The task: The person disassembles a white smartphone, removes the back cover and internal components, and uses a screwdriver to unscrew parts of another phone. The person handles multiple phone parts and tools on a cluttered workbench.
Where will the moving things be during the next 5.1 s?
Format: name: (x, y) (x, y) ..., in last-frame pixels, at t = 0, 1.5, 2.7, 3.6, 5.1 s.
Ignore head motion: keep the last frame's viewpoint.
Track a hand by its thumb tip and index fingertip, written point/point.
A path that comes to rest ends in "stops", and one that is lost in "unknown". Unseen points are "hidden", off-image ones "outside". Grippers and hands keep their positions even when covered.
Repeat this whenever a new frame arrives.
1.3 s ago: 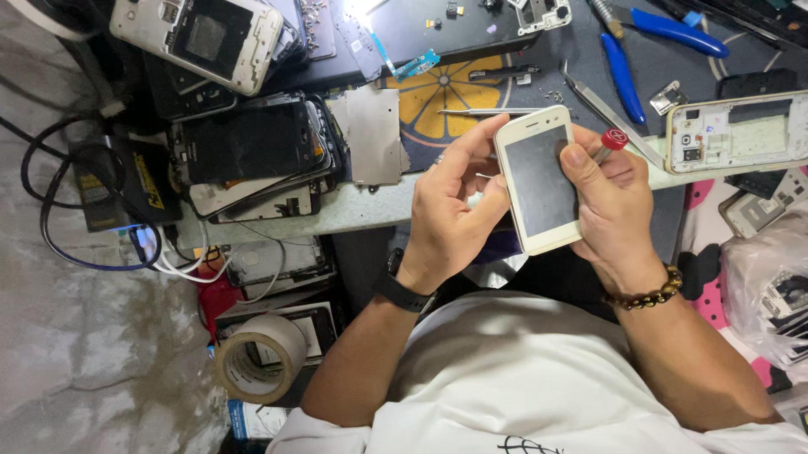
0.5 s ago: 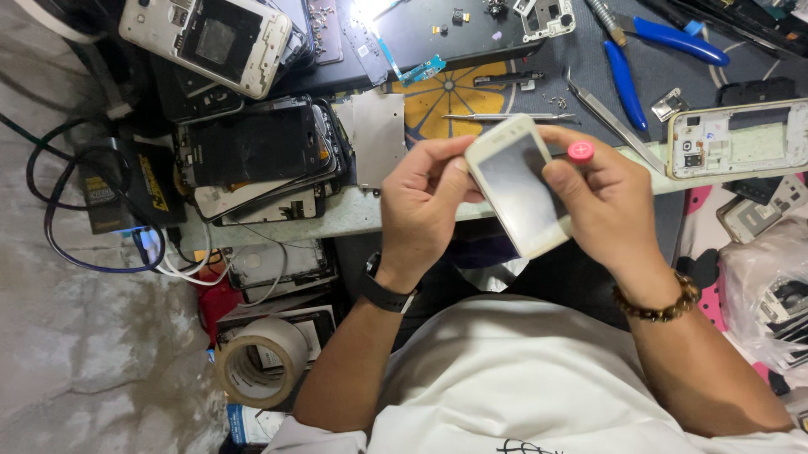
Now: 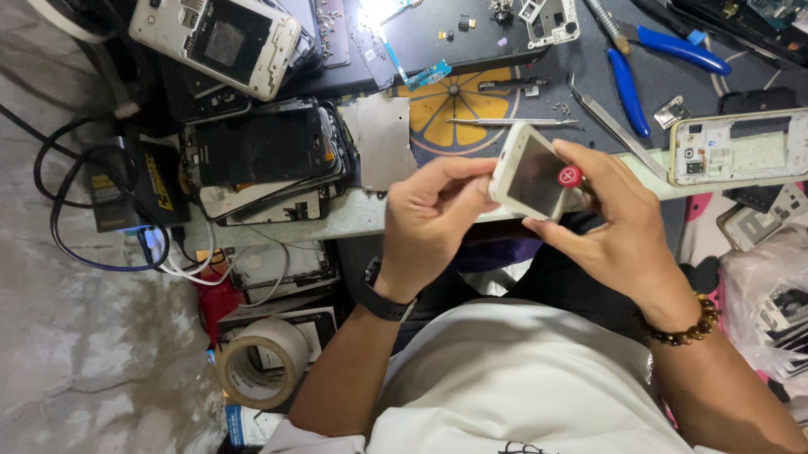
white smartphone: (533, 174) (538, 196) (542, 198) (543, 196) (569, 154)
red-capped screwdriver: (568, 180) (577, 191) (579, 192) (579, 190) (632, 164)
left hand: (484, 183)/(495, 163) (504, 227)/(516, 159) (509, 224)/(509, 166) (506, 231)/(513, 156) (527, 196)/(538, 167)
right hand: (531, 220)/(558, 142) (552, 230)/(559, 159) (557, 233)/(557, 160) (557, 232)/(556, 158) (584, 165)/(593, 173)

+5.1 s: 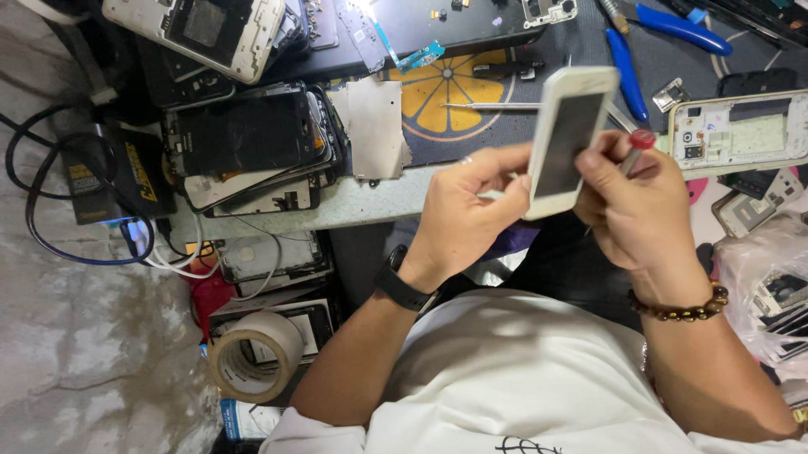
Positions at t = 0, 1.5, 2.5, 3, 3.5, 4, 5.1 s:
white smartphone: (569, 141) (602, 136) (568, 163) (574, 153) (568, 156) (559, 169) (584, 156)
red-capped screwdriver: (634, 151) (638, 168) (660, 171) (651, 174) (651, 180) (647, 204) (642, 211)
left hand: (525, 184)/(537, 155) (533, 195)/(542, 165) (503, 209)/(511, 159) (514, 197)/(521, 145) (495, 163)/(508, 127) (494, 161)/(508, 128) (546, 173)/(554, 145)
right hand: (585, 152)/(593, 161) (594, 159)/(601, 155) (626, 148)/(604, 149) (622, 152)/(602, 159) (599, 171)/(590, 154) (578, 196)/(570, 169) (612, 178)/(595, 156)

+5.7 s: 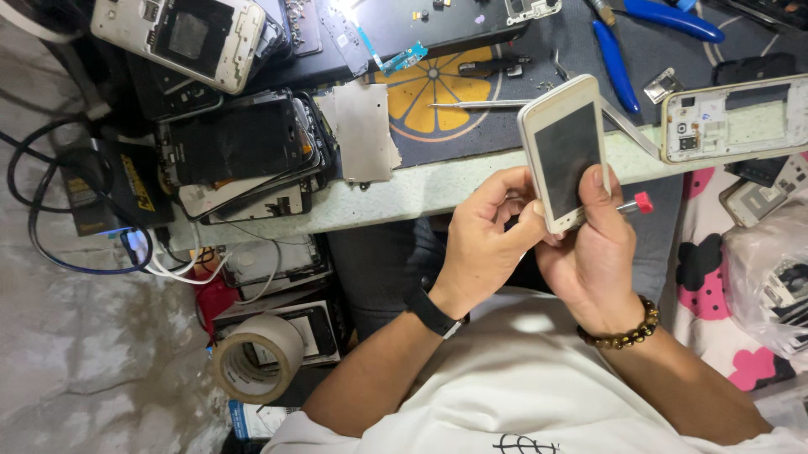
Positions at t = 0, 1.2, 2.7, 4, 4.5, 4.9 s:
white smartphone: (566, 154) (499, 197) (513, 146) (503, 151) stops
red-capped screwdriver: (627, 207) (593, 161) hidden hidden hidden hidden
left hand: (546, 207)/(553, 180) (413, 197)/(435, 158) (462, 199)/(461, 158) (483, 217)/(473, 160) (520, 224)/(484, 176) (517, 215)/(482, 165)
right hand: (604, 165)/(576, 171) (515, 199)/(514, 171) (506, 224)/(549, 117) (506, 225)/(513, 133) (497, 218)/(519, 149) (512, 217)/(522, 152)

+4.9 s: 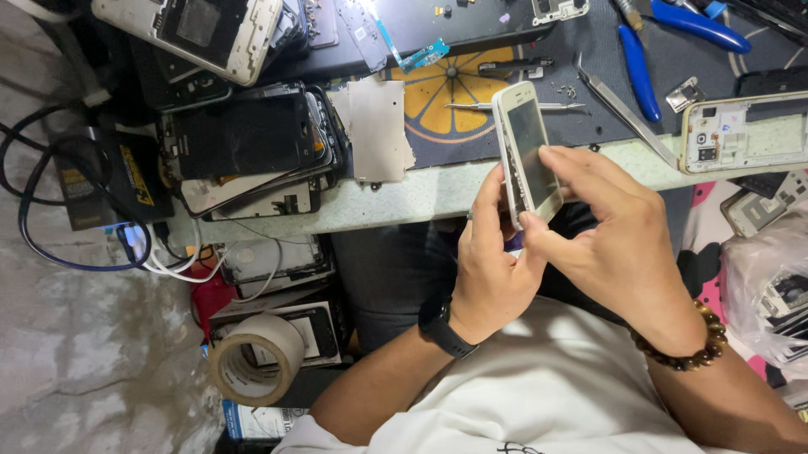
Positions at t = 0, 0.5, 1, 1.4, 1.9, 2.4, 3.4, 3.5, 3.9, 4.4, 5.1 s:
white smartphone: (528, 151) (536, 155) (540, 151) (537, 151) (545, 148) (544, 131) (545, 132) (547, 133) (578, 116) (592, 120) (578, 138)
white phone back frame: (511, 161) (518, 168) (526, 179) (522, 178) (529, 177) (533, 146) (539, 157) (539, 162) (542, 163) (540, 167) (539, 159)
left hand: (537, 217)/(502, 165) (551, 237)/(519, 158) (494, 156)/(493, 104) (490, 146)/(492, 107) (489, 152)/(494, 118) (502, 137)/(495, 80) (521, 173)/(486, 75) (525, 178)/(493, 76) (529, 190)/(503, 68) (516, 203)/(504, 77) (519, 189)/(500, 80)
right hand: (531, 219)/(546, 153) (551, 214)/(552, 147) (558, 212)/(559, 143) (557, 209)/(557, 142) (568, 206)/(567, 144) (575, 185)/(564, 134) (593, 168)/(568, 135) (596, 169)/(576, 134) (626, 143)/(626, 104) (680, 108)/(634, 120) (662, 121)/(612, 133)

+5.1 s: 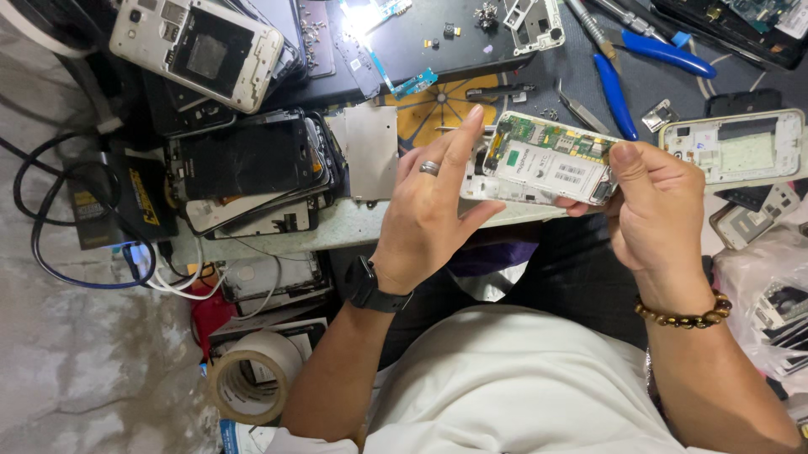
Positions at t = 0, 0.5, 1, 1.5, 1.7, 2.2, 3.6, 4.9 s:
white smartphone: (552, 159) (582, 132) (634, 121) (662, 119) (667, 123) (589, 155) (519, 184) (517, 188)
white phone back frame: (511, 180) (529, 158) stops
left hand: (499, 208)/(471, 111) (478, 186)/(467, 123) (478, 194)/(471, 194) (498, 173)/(493, 179) (527, 116)/(522, 121) (535, 195)/(542, 84) (494, 216)/(487, 149) (499, 222)/(489, 153)
right hand: (625, 142)/(584, 153) (658, 138)/(614, 156) (714, 153)/(667, 164) (748, 158)/(694, 171) (758, 153)/(701, 169) (677, 148)/(625, 162) (550, 174)/(558, 156) (550, 175)/(554, 159)

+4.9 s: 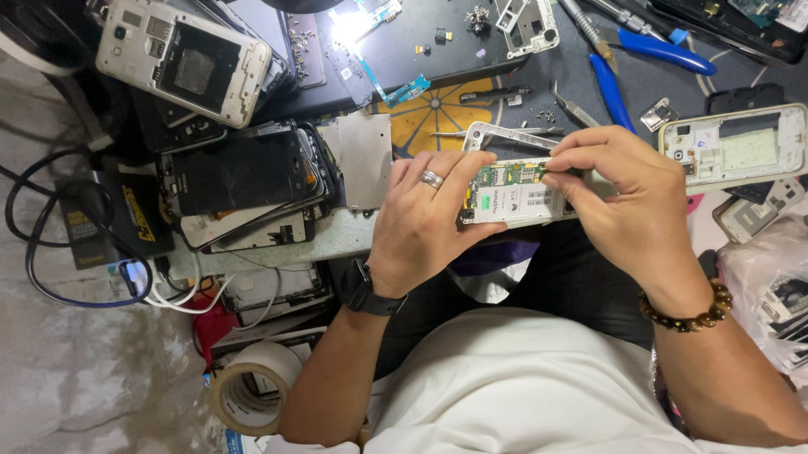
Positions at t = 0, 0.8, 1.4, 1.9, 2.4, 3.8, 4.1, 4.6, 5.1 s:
white smartphone: (518, 192) (519, 192) (512, 168) (472, 165) (465, 172) stops
curved metal tweezers: (579, 115) (579, 115) (579, 115) (596, 122) (601, 120) (558, 210) (557, 211) (548, 213) (534, 221)
left hand: (500, 227)/(488, 158) (499, 224)/(490, 155) (506, 211)/(459, 119) (478, 167)/(456, 128) (479, 170)/(449, 118) (479, 173)/(444, 108) (479, 173)/(444, 108) (481, 175)/(450, 106) (477, 172)/(450, 103)
right hand: (551, 178)/(556, 162) (557, 175)/(558, 165) (549, 169)/(556, 162) (619, 140)/(623, 127) (596, 123)/(602, 111) (558, 219)/(566, 195) (556, 221)/(564, 197) (554, 221)/(555, 204) (542, 231)/(539, 212)

